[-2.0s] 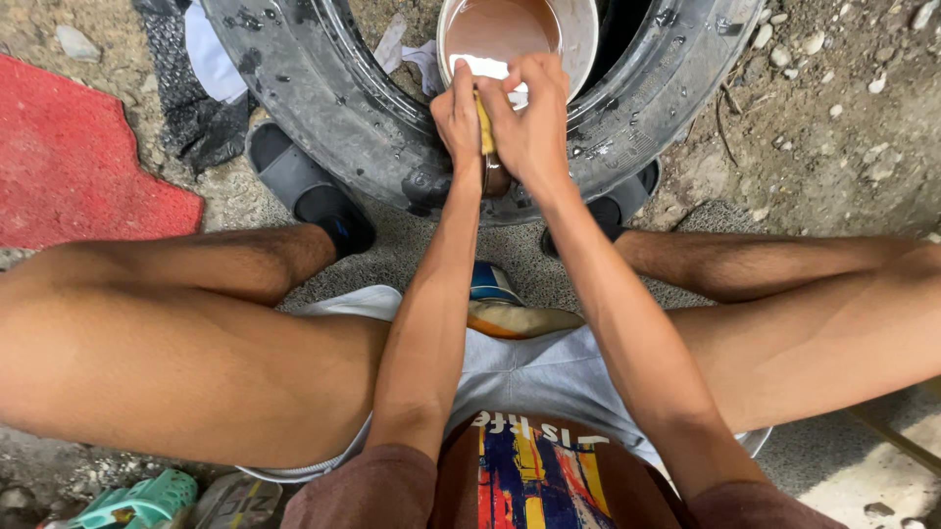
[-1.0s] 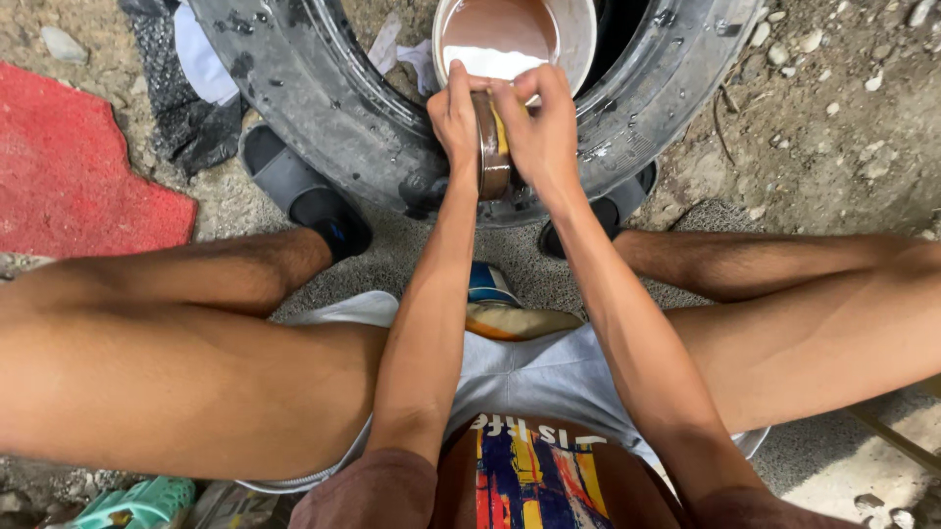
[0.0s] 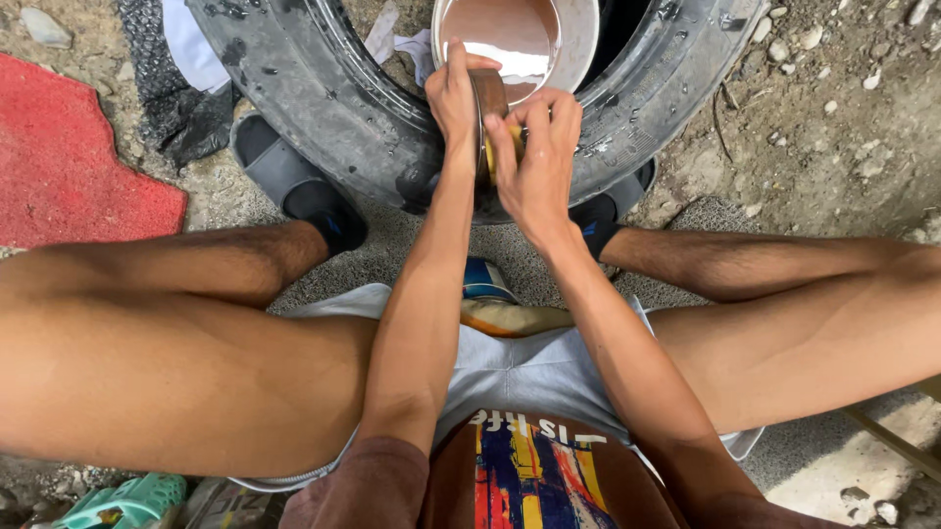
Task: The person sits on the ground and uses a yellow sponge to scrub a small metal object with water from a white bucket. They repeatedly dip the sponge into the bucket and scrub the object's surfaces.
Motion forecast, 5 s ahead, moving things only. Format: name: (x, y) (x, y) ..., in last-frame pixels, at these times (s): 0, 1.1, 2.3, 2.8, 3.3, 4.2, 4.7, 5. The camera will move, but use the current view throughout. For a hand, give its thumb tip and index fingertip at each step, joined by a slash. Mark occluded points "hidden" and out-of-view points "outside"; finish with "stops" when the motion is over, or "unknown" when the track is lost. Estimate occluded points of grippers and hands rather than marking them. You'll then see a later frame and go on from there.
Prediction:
small yellow scrubbing sponge: (513, 137) (500, 118) (486, 121) hidden hidden hidden (496, 116) (492, 117)
left hand: (451, 20)/(498, 53) (457, 33)/(507, 60) (469, 56)/(504, 82) (483, 64)/(496, 76) (483, 41)/(483, 47) (501, 53)/(493, 66) (493, 52)/(485, 59) (497, 52)/(481, 48)
right hand: (488, 112)/(513, 113) (480, 148)/(510, 84) (471, 159)/(495, 94) (473, 140)/(489, 90) (462, 149)/(492, 84) (456, 177)/(487, 95) (456, 194)/(500, 102) (448, 170)/(482, 82)

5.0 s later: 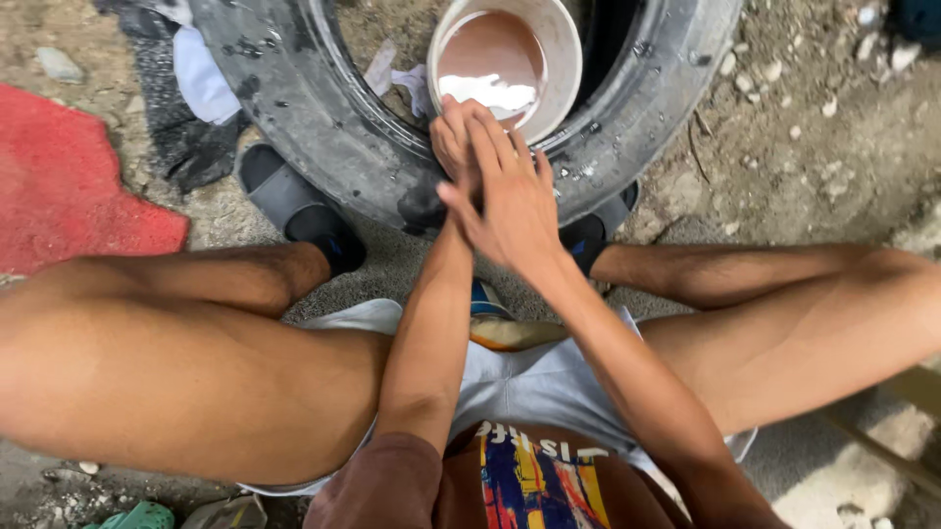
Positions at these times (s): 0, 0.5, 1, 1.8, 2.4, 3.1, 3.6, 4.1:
round black metal pulley: (487, 158) (482, 156) (485, 164) (502, 155) (485, 157) (466, 145) (494, 164) (496, 161)
small yellow scrubbing sponge: (486, 145) (480, 146) (486, 143) (538, 125) (518, 118) (491, 108) hidden hidden
left hand: (488, 86)/(472, 82) (479, 78)/(470, 84) (442, 82)/(489, 106) (489, 100)/(510, 117) (464, 118)/(479, 127) (443, 121)/(467, 121) (474, 124)/(483, 125) (472, 116)/(476, 120)
right hand: (445, 194)/(476, 114) (453, 228)/(488, 140) (462, 223)/(494, 142) (515, 225)/(511, 86) (470, 193)/(509, 106) (449, 170)/(499, 73) (484, 164)/(499, 109) (488, 167)/(518, 96)

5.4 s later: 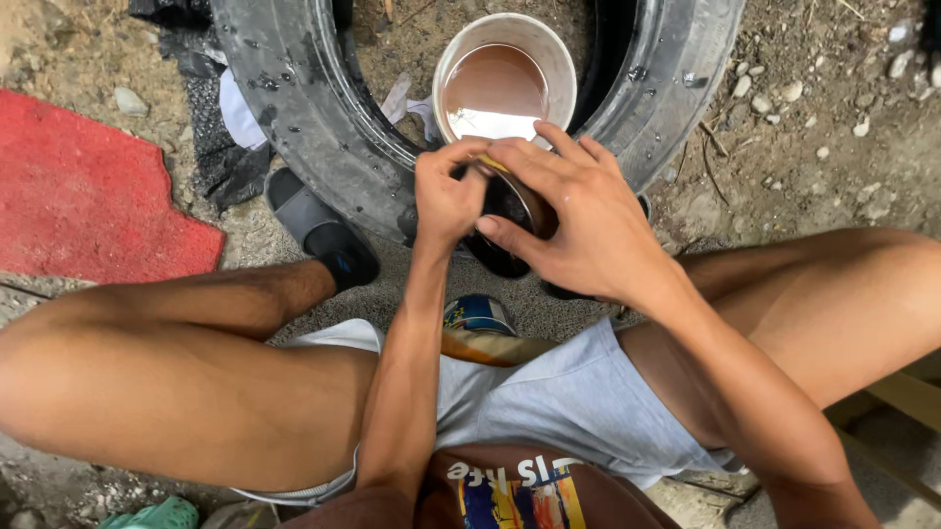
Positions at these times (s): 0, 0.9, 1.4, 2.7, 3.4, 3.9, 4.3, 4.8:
round black metal pulley: (509, 210) (514, 204) (465, 144) (457, 139) (461, 146) (436, 141) (432, 146) (459, 140)
small yellow scrubbing sponge: (493, 163) (479, 159) (482, 148) (463, 141) (474, 136) (466, 157) (461, 172) (478, 177)
left hand: (482, 158)/(491, 152) (490, 165)/(499, 159) (430, 132)/(477, 131) (451, 154)/(485, 143) (445, 160)/(492, 146) (436, 155)/(470, 145) (436, 151)/(471, 140) (458, 149)/(487, 141)
right hand: (484, 236)/(497, 146) (471, 238)/(487, 152) (460, 253)/(481, 149) (472, 220)/(476, 148) (479, 220)/(489, 134) (460, 250)/(474, 159) (455, 265)/(459, 181) (465, 270)/(478, 166)

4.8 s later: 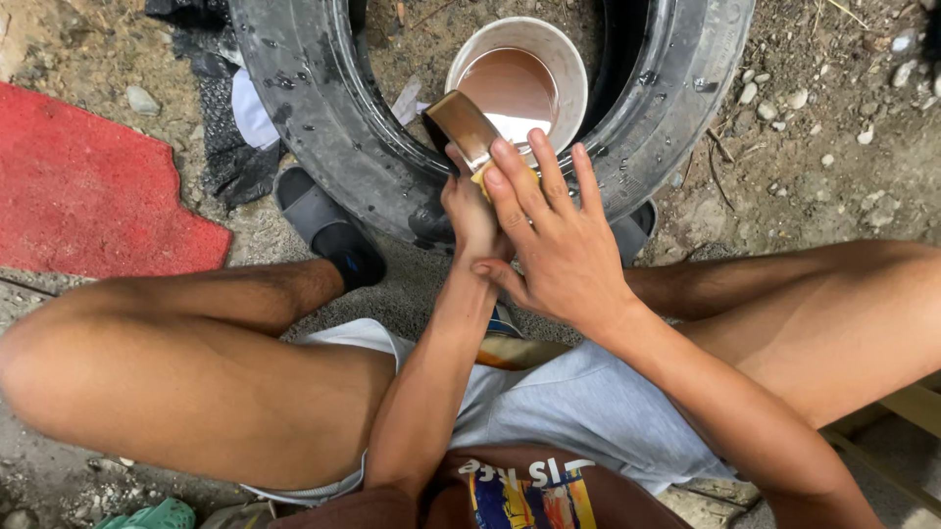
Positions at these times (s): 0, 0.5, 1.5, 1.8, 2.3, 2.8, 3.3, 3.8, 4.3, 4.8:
round black metal pulley: (469, 143) (464, 151) (505, 148) (540, 178) (490, 153) (487, 142) (510, 141) (536, 175) (491, 146) (516, 137)
small yellow scrubbing sponge: (491, 178) (495, 182) (540, 102) hidden hidden hidden hidden hidden hidden (552, 85)
left hand: (467, 151)/(496, 144) (474, 149)/(502, 143) (482, 149)/(505, 149) (489, 133)/(520, 128) (454, 186)/(458, 157) (482, 196)/(449, 140) (493, 193)/(462, 114) (505, 199)/(501, 110) (471, 189)/(455, 143) (502, 177)/(476, 115)
right hand: (476, 270)/(492, 166) (461, 263)/(479, 158) (565, 173)/(569, 94) (592, 163)/(558, 117) (492, 180)/(545, 101) (498, 152)/(534, 74) (536, 138)/(553, 86) (547, 131)/(537, 98) (489, 229)/(569, 90) (544, 164)/(570, 91)

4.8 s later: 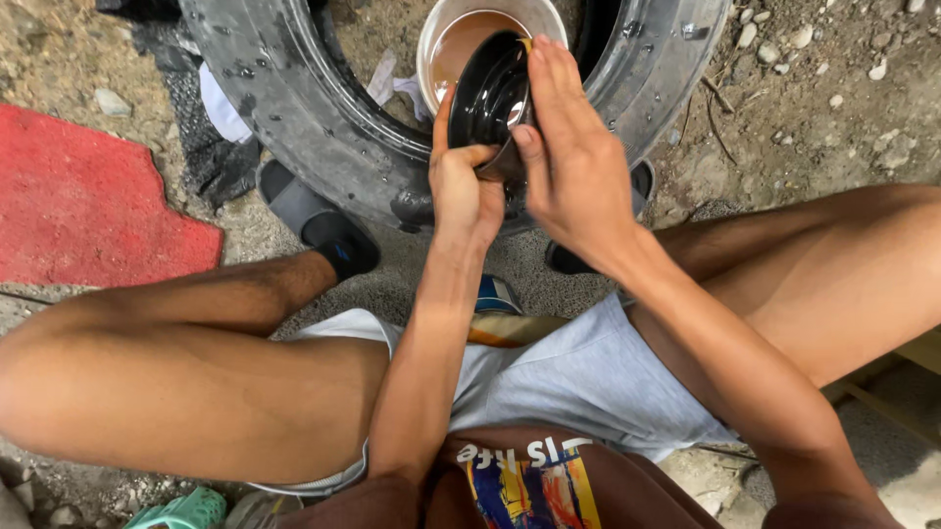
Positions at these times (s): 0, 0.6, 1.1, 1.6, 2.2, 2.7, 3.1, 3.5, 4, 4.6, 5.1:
round black metal pulley: (497, 106) (468, 105) (515, 122) (446, 121) (471, 142) (456, 132) (471, 149) (469, 157) (441, 27) outside outside
small yellow scrubbing sponge: (525, 47) hidden hidden (456, 118) (466, 133) (468, 148) (492, 130) (490, 137) (474, 60) outside outside
left hand: (486, 150)/(453, 86) (456, 145)/(402, 72) (474, 131)/(455, 71) (426, 102)/(438, 85) (471, 124)/(474, 98) (439, 106)/(458, 92) (458, 101)/(471, 91) (455, 108)/(470, 101) (459, 8)/outside outside outside
right hand: (524, 134)/(544, 52) (495, 167)/(542, 70) (558, 95)/(541, 26) (465, 211)/(461, 128) (463, 214)/(468, 117) (465, 223)/(469, 137) (479, 195)/(490, 100) (482, 192)/(494, 94) (491, 93)/outside outside (429, 40)/outside

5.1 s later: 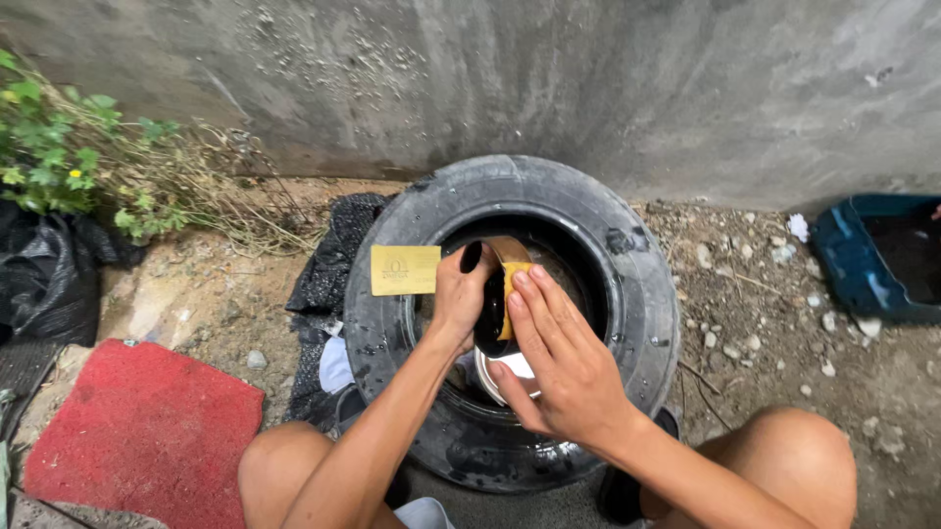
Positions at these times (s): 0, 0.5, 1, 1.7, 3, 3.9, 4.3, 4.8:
round black metal pulley: (497, 294) (517, 326) (527, 263) (546, 323) (535, 274) (513, 287) (525, 288) (504, 280)
small yellow scrubbing sponge: (513, 291) (528, 291) (531, 273) (553, 273) (553, 254) (536, 254) (547, 269) (522, 275)
left hand: (493, 247)/(501, 266) (520, 272)/(524, 278) (500, 233)/(526, 266) (545, 271)/(544, 265) (524, 298)/(521, 264) (491, 285)/(496, 269) (509, 312)/(508, 265) (494, 312)/(492, 266)
right hand: (497, 360)/(517, 291) (518, 316)/(524, 257) (510, 334)/(536, 268) (542, 321)/(533, 259) (529, 326)/(561, 229) (490, 348)/(544, 235) (519, 303)/(543, 243) (501, 327)/(529, 250)

